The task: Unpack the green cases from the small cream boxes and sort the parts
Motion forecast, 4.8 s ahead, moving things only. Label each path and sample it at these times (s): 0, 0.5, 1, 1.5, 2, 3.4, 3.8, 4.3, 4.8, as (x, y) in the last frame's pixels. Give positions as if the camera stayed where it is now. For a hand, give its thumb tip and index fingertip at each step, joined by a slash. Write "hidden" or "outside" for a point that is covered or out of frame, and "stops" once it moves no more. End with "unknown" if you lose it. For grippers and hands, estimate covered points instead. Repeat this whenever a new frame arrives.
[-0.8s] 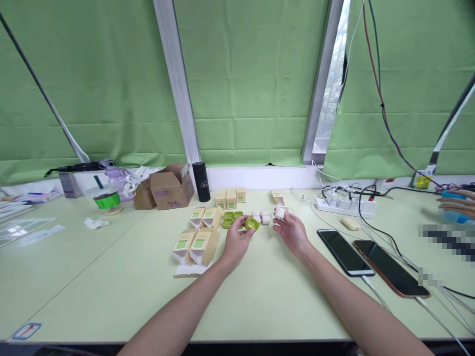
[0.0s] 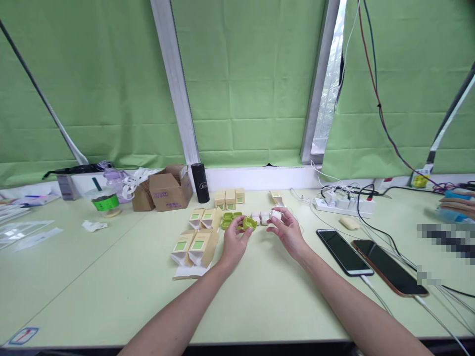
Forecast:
green case shell: (249, 222) (248, 222) (247, 222) (248, 221) (249, 222) (260, 227) stops
small white inner case: (276, 215) (274, 216) (267, 223) (266, 224) (266, 225) hidden hidden hidden hidden
left hand: (253, 227)/(246, 217) (252, 226)/(245, 217) (251, 226)/(245, 217) (251, 226)/(245, 217) (253, 228)/(245, 218) (255, 229)/(251, 220) (255, 230)/(257, 223) (254, 229)/(255, 227) (253, 230)/(252, 231)
right hand: (273, 218)/(274, 211) (270, 221)/(276, 209) (272, 228)/(265, 222) (272, 228)/(265, 224) (272, 227)/(267, 220) (260, 235)/(261, 221) (259, 235)/(260, 222) (258, 236)/(257, 222) (258, 237)/(256, 224)

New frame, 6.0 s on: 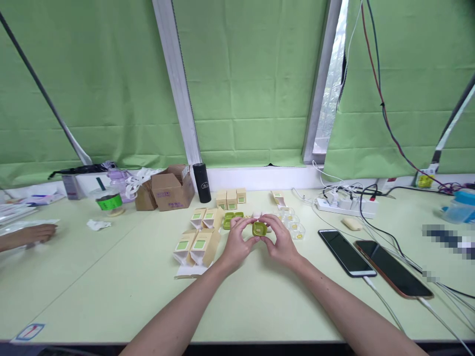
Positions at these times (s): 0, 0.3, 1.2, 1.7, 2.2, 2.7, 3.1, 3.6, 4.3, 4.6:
green case shell: (259, 228) (259, 228) (259, 232) (258, 230) (250, 223) (236, 214) (235, 214) (238, 213) (240, 217) (243, 231)
small gold ring clasp: hidden hidden hidden hidden (258, 227) (251, 223) stops
left hand: (260, 236)/(258, 221) (257, 237)/(257, 222) (258, 239)/(261, 227) (256, 236)/(259, 223) (249, 229)/(248, 217) (237, 216)/(232, 210) (237, 215)/(232, 210) (236, 213)/(236, 217) (242, 219)/(240, 225) (235, 236)/(237, 244)
right hand: (264, 235)/(258, 221) (266, 233)/(259, 223) (267, 231)/(262, 234) (267, 229)/(261, 234) (266, 230)/(261, 234) (259, 226)/(254, 231) (253, 226)/(250, 230) (257, 233)/(252, 236) (256, 253)/(253, 258) (257, 252)/(254, 256)

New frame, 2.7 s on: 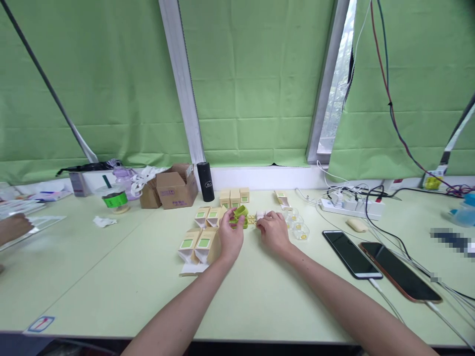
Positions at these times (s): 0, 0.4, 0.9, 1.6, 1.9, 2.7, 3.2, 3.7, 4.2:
green case shell: (240, 213) (240, 212) (243, 212) (245, 216) (247, 230) stops
left hand: (242, 215)/(236, 209) (242, 214)/(236, 209) (241, 212)/(240, 216) (247, 218)/(245, 224) (240, 235)/(241, 242) (236, 235)/(238, 239) (235, 235)/(238, 238) (238, 218)/(237, 215) (242, 197)/(240, 187)
right hand: (263, 225)/(259, 230) (258, 226)/(254, 229) (261, 232)/(257, 235) (260, 252)/(258, 257) stops

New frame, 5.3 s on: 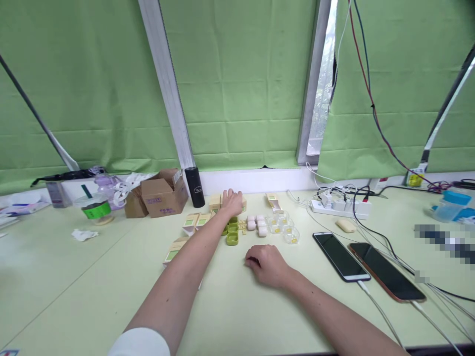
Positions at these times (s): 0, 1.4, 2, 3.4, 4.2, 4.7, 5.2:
small cream box: (239, 203) (247, 251) (245, 250) (250, 242) stops
left hand: (242, 206)/(241, 199) (236, 244)/(239, 234) (237, 253)/(240, 234) (245, 251)/(247, 238) (242, 253)/(245, 233) (241, 252)/(243, 235) (241, 252)/(243, 228)
right hand: (250, 262)/(247, 266) (261, 251)/(264, 250) (262, 236)/(260, 242) (253, 249)/(257, 230) (263, 238)/(261, 230) (268, 230)/(270, 221) (272, 236)/(258, 231)

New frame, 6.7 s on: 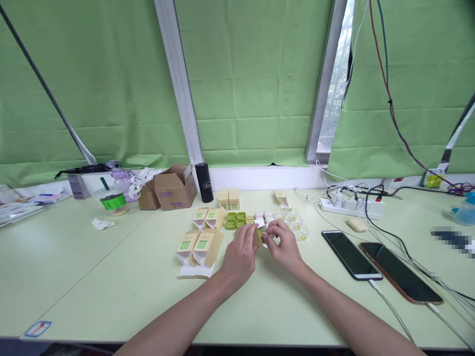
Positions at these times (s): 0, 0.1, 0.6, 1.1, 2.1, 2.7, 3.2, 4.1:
small cream box: (257, 234) (256, 235) (254, 231) (253, 234) (235, 221) (237, 219) (240, 218) (259, 225)
green case with white insert: (260, 234) (262, 234) (269, 230) (267, 255) (272, 250) (261, 239) (260, 244) (262, 246)
left hand: (254, 245)/(259, 225) (253, 244)/(258, 224) (250, 241)/(254, 221) (249, 241)/(260, 225) (238, 228)/(233, 207) (238, 221)/(229, 208) (235, 222)/(236, 214) (244, 225)/(246, 216)
right hand: (265, 234)/(266, 240) (265, 232)/(266, 238) (275, 223)/(274, 228) (261, 240)/(266, 244) (273, 255)/(269, 260) (262, 231)/(262, 235) (262, 234)/(259, 233) (265, 227)/(259, 228)

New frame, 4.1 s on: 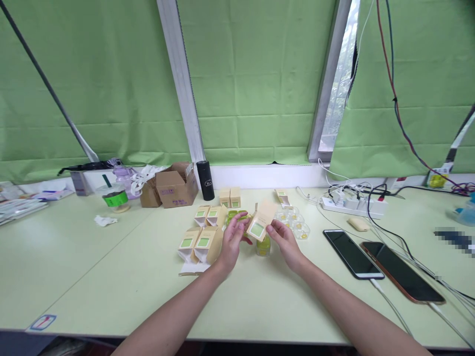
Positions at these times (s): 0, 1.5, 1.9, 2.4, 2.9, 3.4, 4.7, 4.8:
small cream box: (260, 223) (259, 223) (260, 222) (261, 222) (261, 223) (258, 222) (269, 231) (270, 231)
left hand: (245, 223)/(248, 214) (250, 235)/(252, 217) (251, 236)/(251, 219) (246, 228)/(252, 219) (258, 237)/(254, 220) (251, 226)/(248, 222) (256, 242)/(262, 239) (254, 242)/(263, 240)
right hand: (267, 225)/(261, 226) (268, 223)/(261, 227) (270, 222)/(262, 229) (270, 222)/(264, 229) (271, 222)/(263, 226) (263, 229)/(262, 217) (270, 231)/(273, 218) (272, 231)/(274, 216)

